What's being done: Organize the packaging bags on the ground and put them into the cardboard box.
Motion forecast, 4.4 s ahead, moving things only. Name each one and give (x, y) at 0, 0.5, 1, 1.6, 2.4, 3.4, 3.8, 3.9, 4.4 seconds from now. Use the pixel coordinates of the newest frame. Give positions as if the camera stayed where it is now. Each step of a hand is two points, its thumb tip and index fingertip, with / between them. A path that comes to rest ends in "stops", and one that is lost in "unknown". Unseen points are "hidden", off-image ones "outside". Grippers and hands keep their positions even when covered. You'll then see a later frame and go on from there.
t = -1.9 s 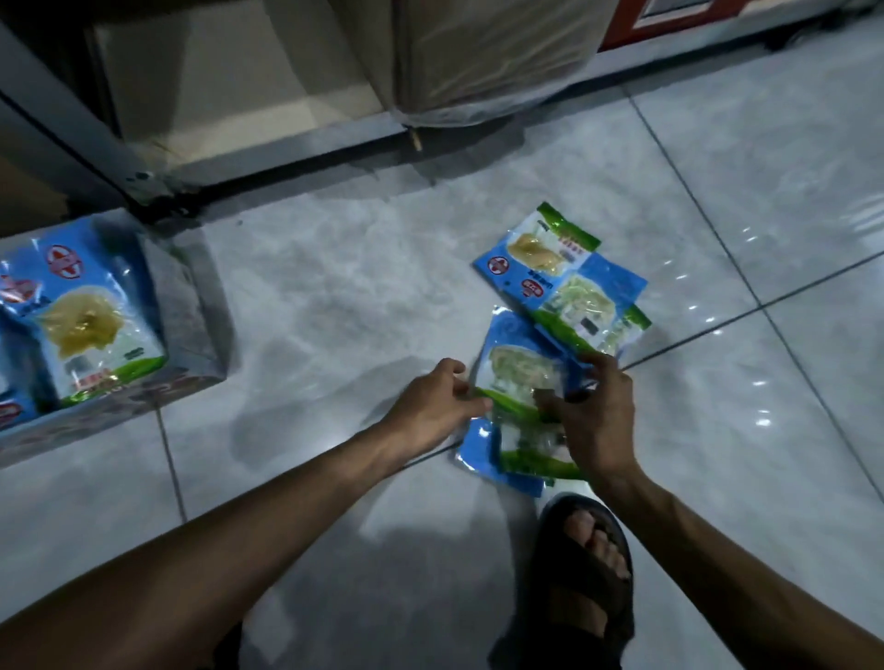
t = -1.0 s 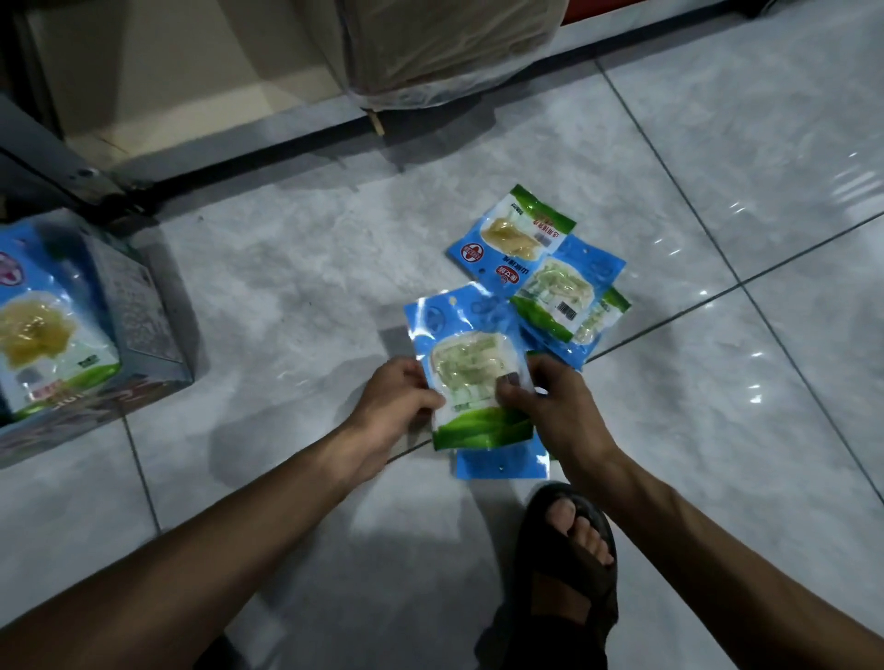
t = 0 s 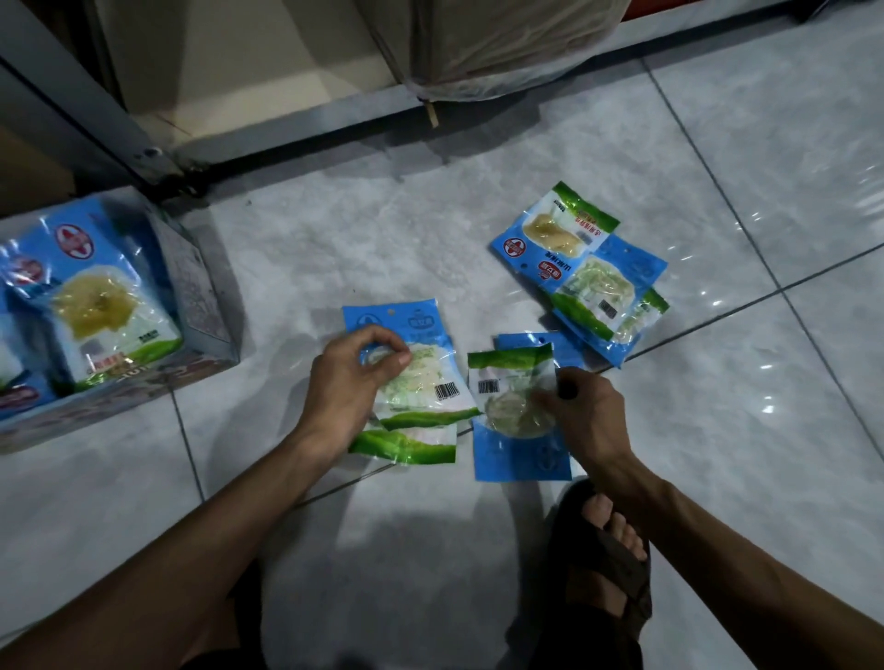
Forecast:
pair of blue-green snack bags: (407, 380) (354, 387) (201, 418) outside outside outside outside outside outside
blue-green snack bag: (518, 412) (386, 304) (156, 343) outside outside outside stops
left hand: (409, 359)/(403, 347) (344, 319)/(365, 330) (245, 317)/(254, 310) outside outside outside outside outside outside
right hand: (539, 387)/(542, 389) (461, 330)/(443, 323) (325, 334)/(312, 288) (34, 256)/outside (88, 344)/(72, 237) outside outside outside outside

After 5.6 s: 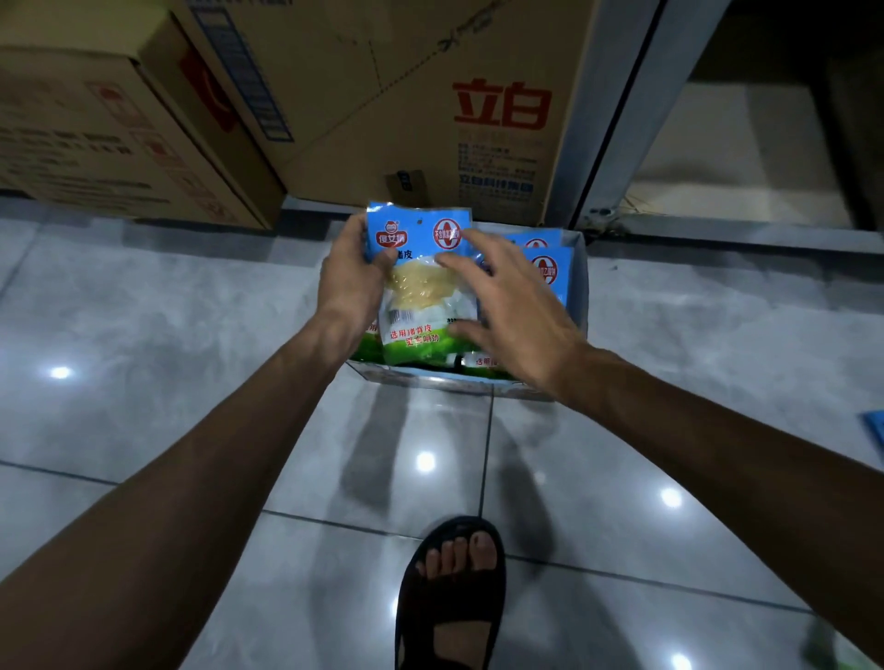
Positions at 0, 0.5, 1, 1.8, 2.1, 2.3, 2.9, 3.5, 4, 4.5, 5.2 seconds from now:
pair of blue-green snack bags: (420, 283) (419, 294) (422, 299) (433, 307) (447, 299) (437, 316) stops
left hand: (391, 251)/(382, 226) (404, 279)/(395, 224) (427, 300)/(413, 247) (443, 328)/(436, 259) (462, 323)/(457, 244) (549, 321)/(553, 259) (816, 517)/(801, 475) (856, 607)/(791, 527) (858, 539)/(832, 492) (844, 523)/(863, 509) (806, 516)/(848, 518)
right hand: (450, 331)/(442, 260) (416, 334)/(426, 252) (427, 319)/(420, 256) (452, 332)/(450, 262) (548, 307)/(534, 265) (640, 346)/(621, 310) outside (864, 608)/outside outside/(883, 552) outside outside

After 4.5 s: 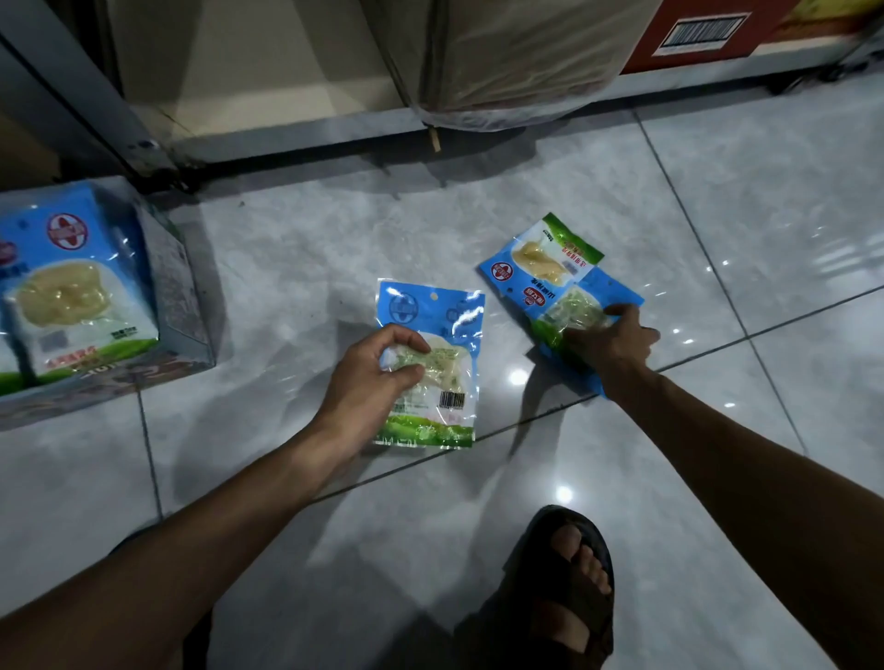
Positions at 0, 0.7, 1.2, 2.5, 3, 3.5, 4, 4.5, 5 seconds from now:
blue-green snack bag: (428, 365) (409, 373) (419, 391) (345, 383) (294, 370) (212, 406) outside outside outside
blue-green snack bag: (583, 312) (597, 351) (414, 367) (349, 361) (294, 348) (160, 349) outside outside outside
blue-green snack bag: (540, 264) (540, 264) (540, 264) (460, 278) (392, 238) (252, 301) (12, 192) (75, 283) (61, 278)
left hand: (422, 369)/(427, 352) (400, 377)/(419, 365) (417, 370)/(417, 349) (347, 370)/(346, 330) (286, 342)/(301, 323) (200, 309)/(215, 300) outside outside outside
right hand: (565, 325)/(600, 311) (617, 358)/(637, 326) (448, 375)/(448, 337) (500, 279)/(507, 276) (442, 174)/(438, 179) (248, 283)/(261, 218) (6, 218)/outside (96, 340)/(77, 254) outside

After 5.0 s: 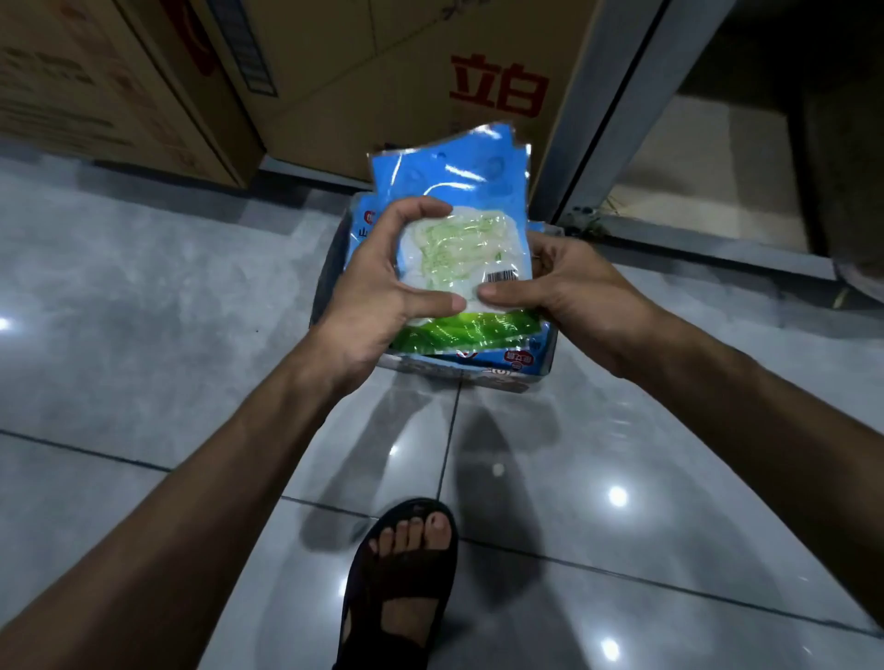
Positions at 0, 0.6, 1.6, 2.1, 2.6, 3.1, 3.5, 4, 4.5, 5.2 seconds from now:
blue-green snack bag: (456, 256) (408, 238) (408, 271) (409, 283) (413, 276) (377, 267) stops
blue-green snack bag: (459, 242) (416, 246) hidden hidden hidden hidden hidden hidden hidden hidden
blue-green snack bag: outside outside outside outside outside outside outside outside (789, 396) (485, 246)
left hand: (464, 314)/(448, 223) (419, 219)/(433, 207) (406, 263)/(411, 202) (425, 308)/(417, 231) (432, 294)/(436, 221) (701, 413)/(689, 390) (763, 496)/(743, 471) (796, 457)/(781, 457) (687, 340)/(681, 340) (441, 253)/(416, 203)
right hand: (476, 296)/(474, 256) (409, 312)/(404, 236) (404, 305)/(448, 231) (436, 328)/(451, 245) (489, 309)/(482, 261) (837, 487)/(839, 480) outside (874, 493)/(868, 494) (716, 404)/(688, 365) (534, 248)/(537, 198)

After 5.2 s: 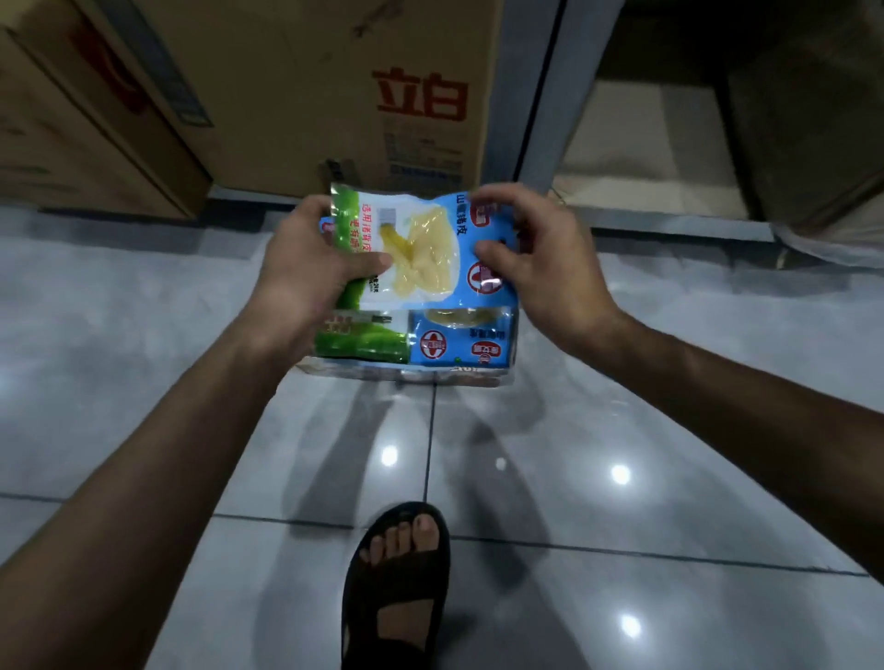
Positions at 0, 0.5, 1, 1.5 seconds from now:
blue-green snack bag: (421, 251) (411, 291) (411, 293) (423, 297)
left hand: (393, 261)/(362, 214) (391, 298)/(391, 239) (401, 312)/(395, 250) (426, 268)/(425, 222)
right hand: (480, 246)/(477, 198) (452, 308)/(460, 256) (439, 323)/(453, 268) (470, 281)/(473, 253)

